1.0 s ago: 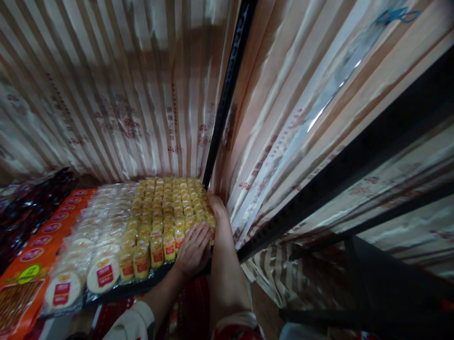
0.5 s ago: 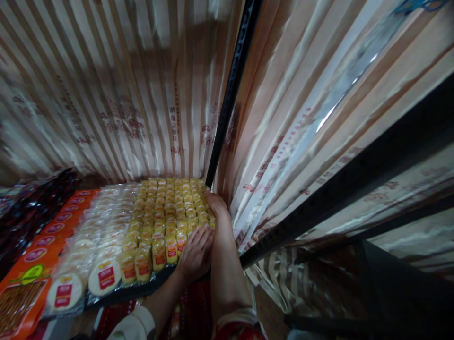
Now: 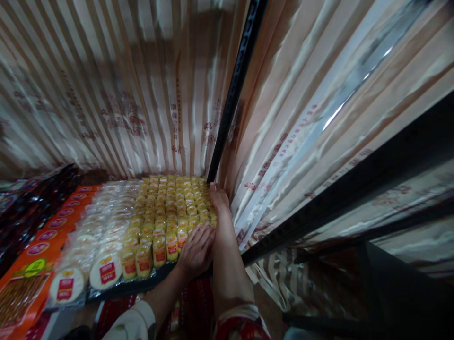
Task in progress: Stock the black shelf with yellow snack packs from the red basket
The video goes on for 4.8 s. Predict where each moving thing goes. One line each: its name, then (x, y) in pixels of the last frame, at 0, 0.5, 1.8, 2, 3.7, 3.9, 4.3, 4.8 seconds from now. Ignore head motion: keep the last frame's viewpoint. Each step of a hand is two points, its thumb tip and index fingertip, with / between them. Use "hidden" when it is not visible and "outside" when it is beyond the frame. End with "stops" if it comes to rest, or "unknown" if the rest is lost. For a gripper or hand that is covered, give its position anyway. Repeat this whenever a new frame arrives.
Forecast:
left hand: (213, 249)/(217, 231) (215, 254)/(220, 237) (209, 271)/(213, 251) (210, 270)/(216, 250) unknown
right hand: (212, 184)/(210, 186) (223, 247)/(220, 231) (217, 264)/(217, 244) (216, 265)/(218, 245) unknown

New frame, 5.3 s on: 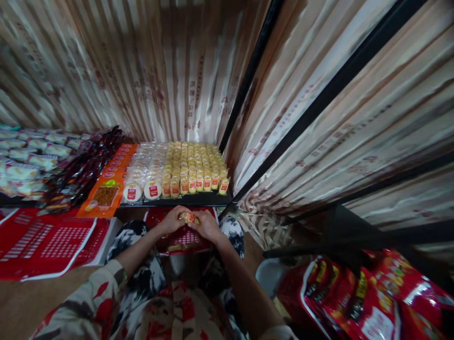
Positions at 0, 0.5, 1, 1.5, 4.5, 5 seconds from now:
yellow snack pack: (189, 218) (211, 196) (217, 185) stops
left hand: (182, 221)/(190, 214) (204, 195)/(206, 187) (211, 189)/(213, 183) (213, 191)/(213, 185) unknown
right hand: (190, 224)/(189, 216) (211, 201)/(214, 195) (218, 193)/(220, 187) (223, 194)/(228, 185) (183, 226)/(182, 230) (193, 218)/(187, 211)

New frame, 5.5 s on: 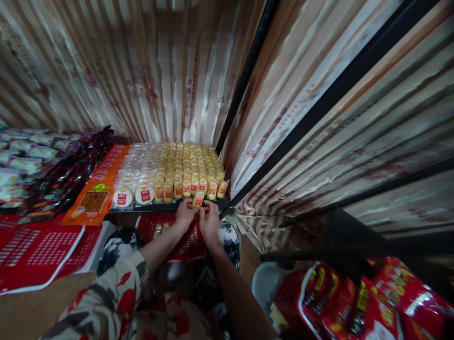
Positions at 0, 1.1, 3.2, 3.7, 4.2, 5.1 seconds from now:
yellow snack pack: (199, 199) (204, 192) stops
yellow snack pack: hidden hidden hidden hidden (181, 228) (191, 198)
left hand: (198, 208)/(196, 203) (201, 197)/(199, 196) unknown

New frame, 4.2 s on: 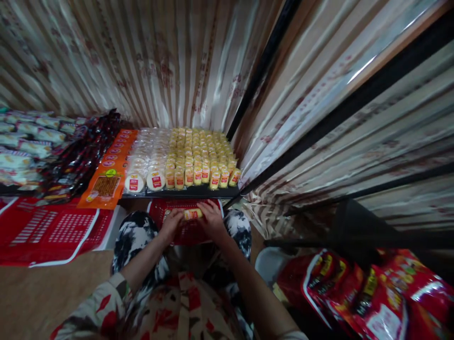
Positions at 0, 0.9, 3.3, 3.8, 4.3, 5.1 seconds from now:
yellow snack pack: (192, 214) (201, 186) (203, 180) stops
left hand: (185, 214)/(185, 212) (204, 183)/(201, 175) unknown
right hand: (200, 217)/(197, 205) (206, 197)/(209, 186) unknown

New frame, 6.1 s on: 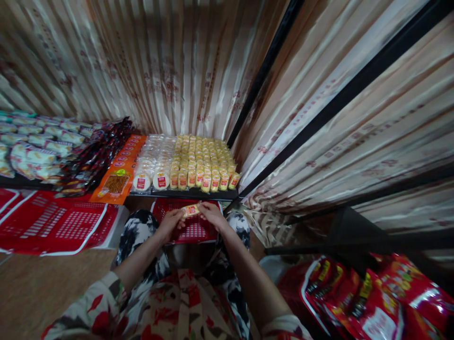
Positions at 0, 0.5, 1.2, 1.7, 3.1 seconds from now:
yellow snack pack: (190, 211) (193, 207) (197, 184) (200, 184) (201, 184)
left hand: (187, 209)/(186, 215) (193, 201)/(190, 201) (197, 180)/(198, 176) (199, 179)/(200, 172) (202, 189)/(201, 190)
right hand: (197, 204)/(196, 209) (198, 211)/(197, 211) (202, 197)/(200, 189) (211, 194)/(207, 185) (225, 192)/(225, 182)

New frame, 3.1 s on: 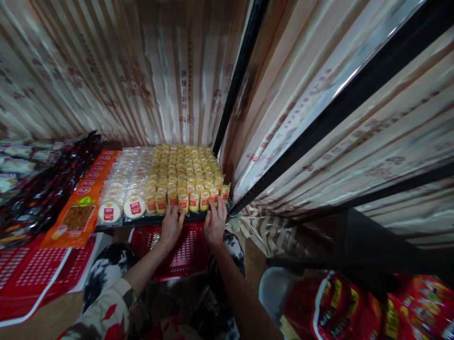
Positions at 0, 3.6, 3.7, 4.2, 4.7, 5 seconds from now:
yellow snack pack: hidden (171, 243) (170, 240) (169, 209) (172, 202) (172, 202)
right hand: (212, 212)/(210, 199) (174, 247)/(169, 237) (173, 243)/(168, 233) (174, 225)/(169, 214) (176, 224)/(170, 210) (180, 224)/(173, 213)

